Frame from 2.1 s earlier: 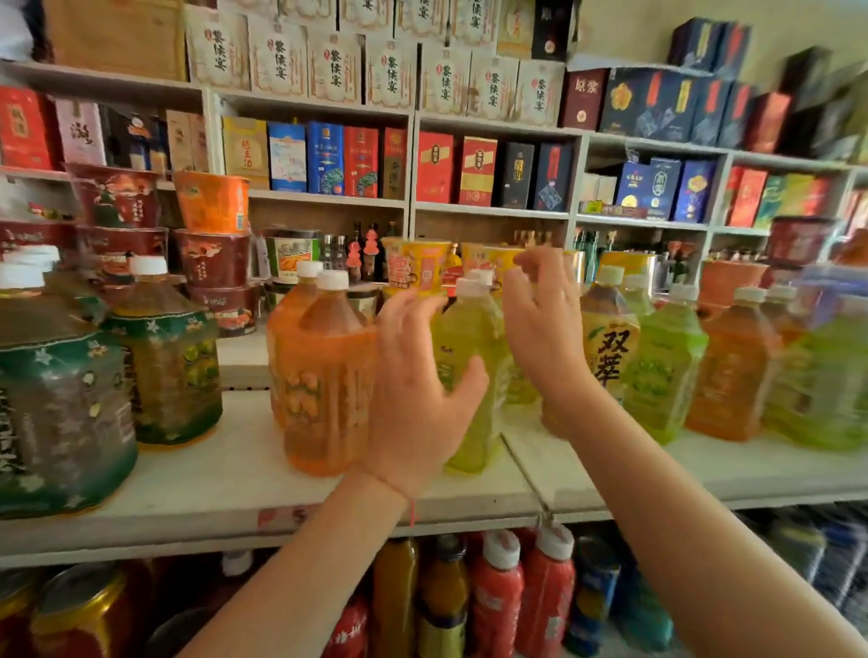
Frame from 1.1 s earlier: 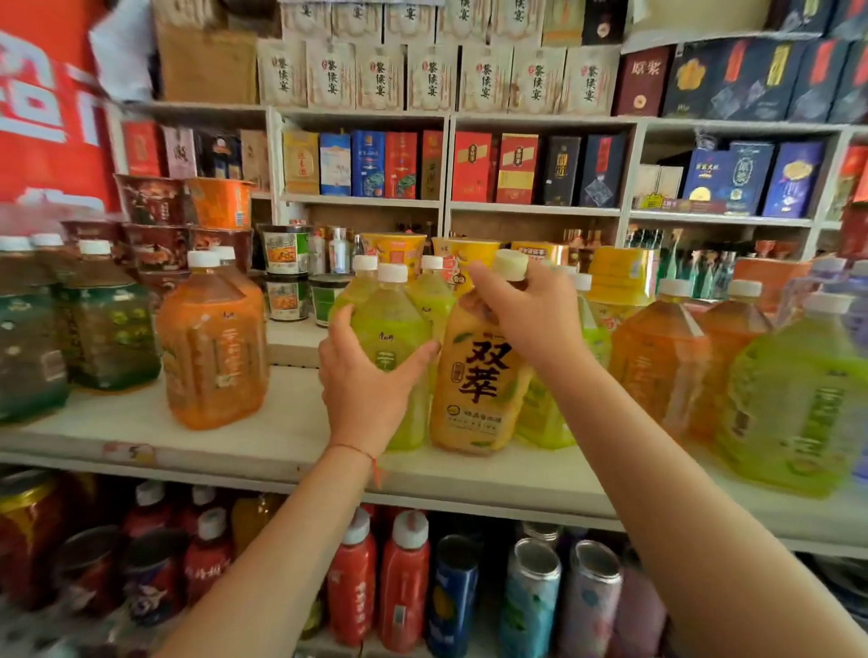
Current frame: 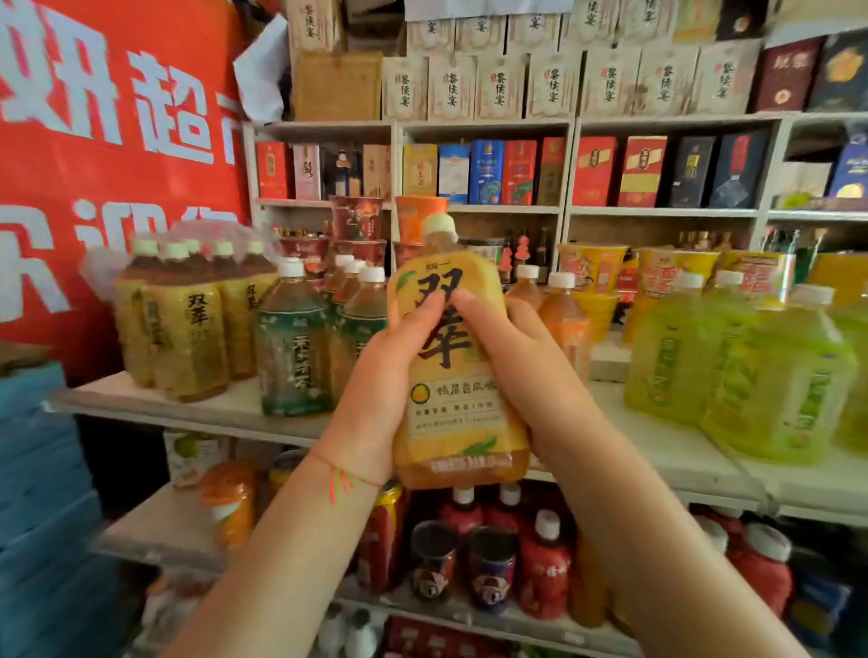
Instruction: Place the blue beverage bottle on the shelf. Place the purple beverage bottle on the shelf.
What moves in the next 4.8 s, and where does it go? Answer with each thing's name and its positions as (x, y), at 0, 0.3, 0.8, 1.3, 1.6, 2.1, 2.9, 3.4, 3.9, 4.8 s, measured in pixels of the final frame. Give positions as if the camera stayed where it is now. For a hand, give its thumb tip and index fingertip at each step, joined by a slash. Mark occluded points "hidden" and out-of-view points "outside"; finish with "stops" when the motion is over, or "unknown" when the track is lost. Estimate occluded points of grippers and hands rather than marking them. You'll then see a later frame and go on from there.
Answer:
yellow-label tea bottle: (454, 364) (278, 317) (207, 306) (243, 320) (256, 334) (260, 335) (247, 334) stops
yellow-label tea bottle: (187, 326) (187, 326) (187, 326) (173, 333) (157, 328) (149, 323) (157, 326) stops
dark green jasmine tea bottle: (294, 346) (294, 346) (294, 346) (294, 346) (294, 346) (294, 346) (300, 347) (368, 355) (364, 354) (370, 359)
dark green jasmine tea bottle: (364, 339) (364, 339) (364, 339) (364, 339) (364, 339) (364, 339) (366, 352) (439, 355) (451, 352) (451, 352)
dark green jasmine tea bottle: hidden hidden (281, 281) (281, 281) (281, 281) (281, 281) (281, 281) (281, 281) (279, 320) (318, 327)
left hand: (409, 298)/(428, 310) (226, 259)/(265, 261) (156, 283)/(152, 250) (183, 305)/(192, 282) (161, 305)/(178, 279) (150, 300)/(168, 282) (309, 299)/(289, 285) (372, 311)/(360, 294) (326, 305)/(298, 263) (334, 305)/(303, 296)
right hand: (454, 293)/(462, 305) (250, 272)/(282, 275) (147, 289)/(221, 263) (186, 292)/(220, 262) (191, 304)/(206, 277) (191, 294)/(205, 273) (344, 299)/(381, 297) (414, 300)/(460, 297) (334, 287)/(352, 261) (350, 289)/(359, 291)

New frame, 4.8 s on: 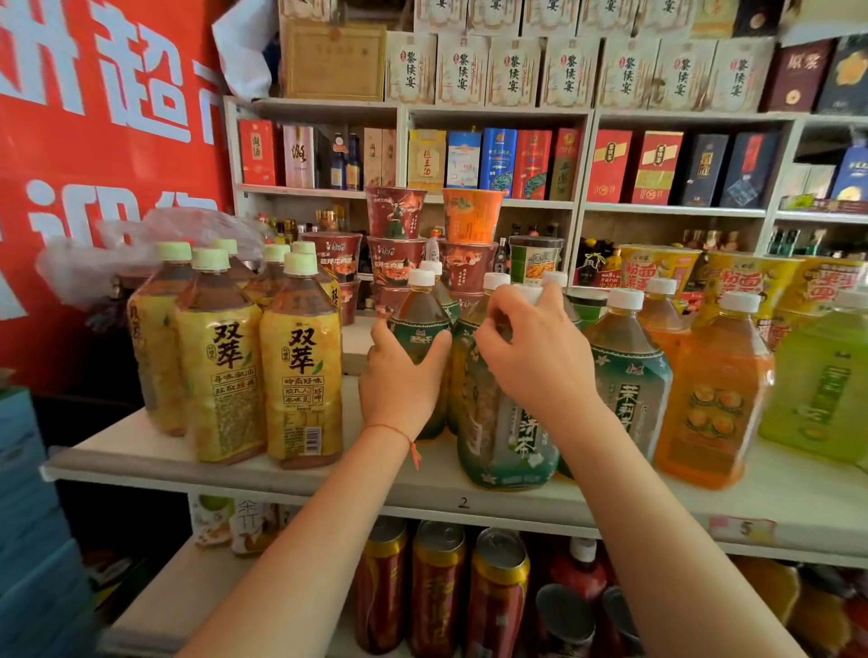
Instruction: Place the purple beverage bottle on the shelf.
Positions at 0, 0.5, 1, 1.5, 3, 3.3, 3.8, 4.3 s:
dark green jasmine tea bottle: (418, 355) (438, 364) (443, 362) (451, 322) (451, 322) hidden hidden hidden
dark green jasmine tea bottle: (437, 305) (418, 315) (445, 309) (471, 303) (471, 303) (471, 303) hidden hidden
orange drink bottle: (716, 393) (716, 393) (716, 393) (716, 393) (773, 409) (773, 406) outside outside
orange drink bottle: (660, 326) (660, 326) (660, 326) hidden (655, 364) (703, 368) outside outside
left hand: (443, 328)/(389, 314) (404, 314)/(424, 327) (421, 313)/(463, 330) (452, 317)/(452, 289) (708, 348)/(636, 302) (760, 363)/(700, 312) outside outside
right hand: (487, 313)/(494, 315) (485, 312)/(490, 309) (482, 309)/(489, 307) (595, 297)/(628, 261) (798, 399)/(830, 329) (796, 405)/(849, 331) outside outside

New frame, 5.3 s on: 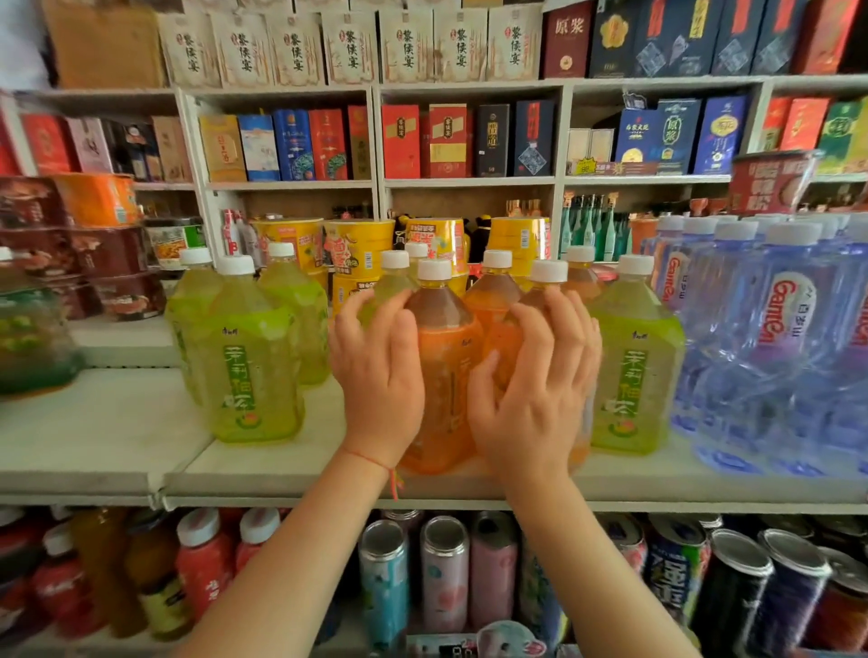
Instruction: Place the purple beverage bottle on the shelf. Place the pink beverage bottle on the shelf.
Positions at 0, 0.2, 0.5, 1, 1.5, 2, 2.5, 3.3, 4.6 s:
light green drink bottle: (248, 353) (248, 353) (215, 356) (91, 348) (128, 348) (95, 353) (89, 360) stops
light green drink bottle: (194, 326) (194, 326) (194, 326) (179, 333) (143, 327) stops
light green drink bottle: (294, 315) (294, 315) (294, 315) (294, 315) (276, 319) (244, 314) (235, 282) stops
light green drink bottle: (391, 298) (391, 298) (391, 298) (391, 298) (391, 298) (391, 298) (379, 343) (219, 347) (184, 339)
light green drink bottle: (357, 310) (357, 310) (357, 310) (357, 310) (357, 310) (357, 310) (357, 310) (357, 310) (259, 331)
left hand: (402, 315)/(410, 298) (328, 322)/(247, 273) (258, 342)/(167, 274) (115, 344)/(31, 282) (129, 345)/(71, 283) (59, 343)/(36, 278) (252, 322)/(258, 299) (256, 312)/(185, 235) (200, 318)/(199, 279)
right hand: (499, 349)/(516, 309) (392, 367)/(386, 330) (266, 367)/(281, 324) (164, 338)/(236, 307) (245, 302)/(331, 298) (217, 334)/(277, 316) (367, 268)/(397, 227) (226, 243)/(314, 222) (257, 296)/(292, 263)

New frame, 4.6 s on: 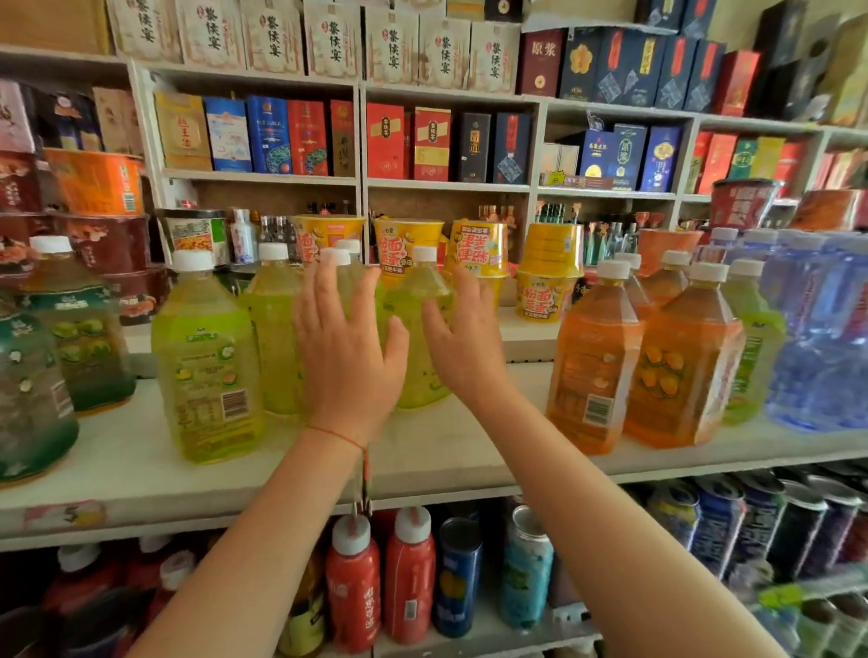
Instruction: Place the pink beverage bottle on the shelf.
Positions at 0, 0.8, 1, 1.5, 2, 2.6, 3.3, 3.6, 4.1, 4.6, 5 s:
orange drink bottle: (685, 360) (685, 360) (685, 364) (702, 363) (705, 362) (709, 359) (686, 361) (712, 360) (749, 352) (763, 354) (763, 354)
orange drink bottle: (595, 362) (595, 362) (595, 362) (595, 362) (595, 362) (595, 362) (597, 361) (607, 364) (659, 361) (641, 361) (587, 353)
light green drink bottle: (749, 342) (745, 345) (771, 351) (810, 333) (859, 290) (463, 353) (443, 364) stops
left hand: (390, 316)/(373, 277) (728, 312)/(700, 293) (729, 310)/(700, 293) (732, 311)/(701, 294) (604, 312)/(587, 297) (389, 335)/(376, 304) (649, 341)/(594, 283) (657, 353)/(610, 295) (713, 346)/(643, 308) (618, 328)/(608, 310) (620, 328)/(538, 297)
right hand: (430, 295)/(452, 263) (725, 289)/(726, 282) (749, 318)/(772, 282) (777, 338)/(845, 292) (839, 292)/outside (435, 347)/(501, 285) (650, 320)/(735, 271) (675, 342)/(748, 285) (733, 321)/(772, 295) (696, 342)/(694, 313) (668, 343)/(658, 328)

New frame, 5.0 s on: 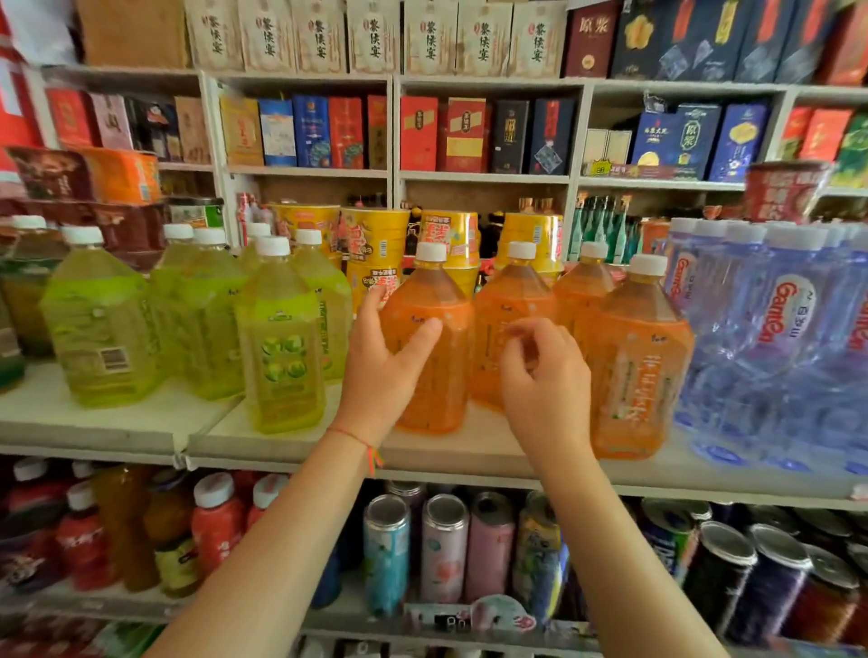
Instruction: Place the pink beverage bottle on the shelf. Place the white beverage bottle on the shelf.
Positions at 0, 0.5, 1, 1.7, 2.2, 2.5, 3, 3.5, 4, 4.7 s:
orange drink bottle: (631, 360) (631, 360) (631, 360) (518, 342) (517, 341) (518, 342) (542, 361) (554, 364) (632, 363) (640, 364)
orange drink bottle: (513, 326) (481, 320) (469, 287) stops
orange drink bottle: (580, 298) (580, 298) (580, 298) (589, 323) (587, 324) (602, 339) (589, 314) stops
left hand: (440, 316)/(388, 281) (446, 305)/(410, 274) (565, 307)/(563, 282) (561, 311)/(535, 274) (565, 313)/(536, 272) (564, 311)/(535, 271) (609, 330)/(574, 277) (531, 307)/(530, 304) (590, 317)/(573, 326) (469, 321)/(381, 262)
right hand: (513, 338)/(509, 321) (497, 302)/(519, 285) (666, 305)/(699, 280) (598, 326)/(629, 287) (548, 310)/(602, 261) (561, 321)/(610, 267) (642, 319)/(636, 292) (545, 367)/(571, 328) (649, 330)/(632, 334) (496, 356)/(508, 315)

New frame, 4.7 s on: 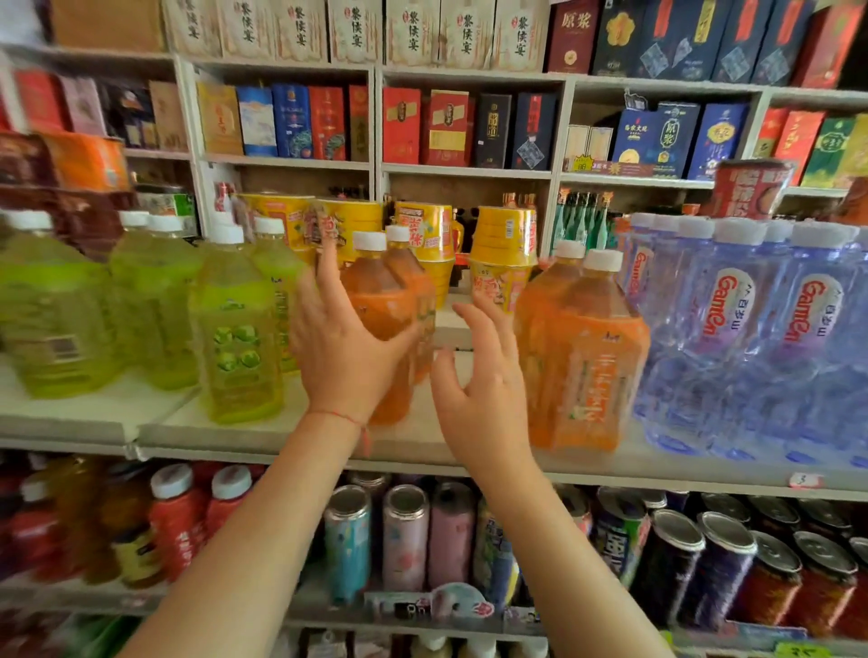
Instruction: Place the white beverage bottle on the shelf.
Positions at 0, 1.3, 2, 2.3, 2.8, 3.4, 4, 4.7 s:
orange drink bottle: (373, 332) (327, 332) (379, 344) (442, 346) (440, 347) (453, 349) stops
orange drink bottle: (410, 298) (441, 328) (431, 297) stops
light green drink bottle: (237, 328) (237, 328) (237, 328) (237, 328) (237, 328) (237, 328) (258, 325) (209, 294)
left hand: (420, 312)/(333, 251) (380, 326)/(309, 256) (435, 336)/(357, 259) (404, 304)/(376, 275) (403, 289)/(449, 319) (279, 292)/(273, 265) (181, 301)/(209, 296) (199, 312)/(181, 244)
right hand: (444, 345)/(459, 305) (451, 319)/(498, 285) (455, 328)/(457, 319) (503, 324)/(463, 335) (517, 305)/(461, 330) (374, 358)/(369, 320) (246, 337)/(330, 310) (237, 294)/(246, 262)

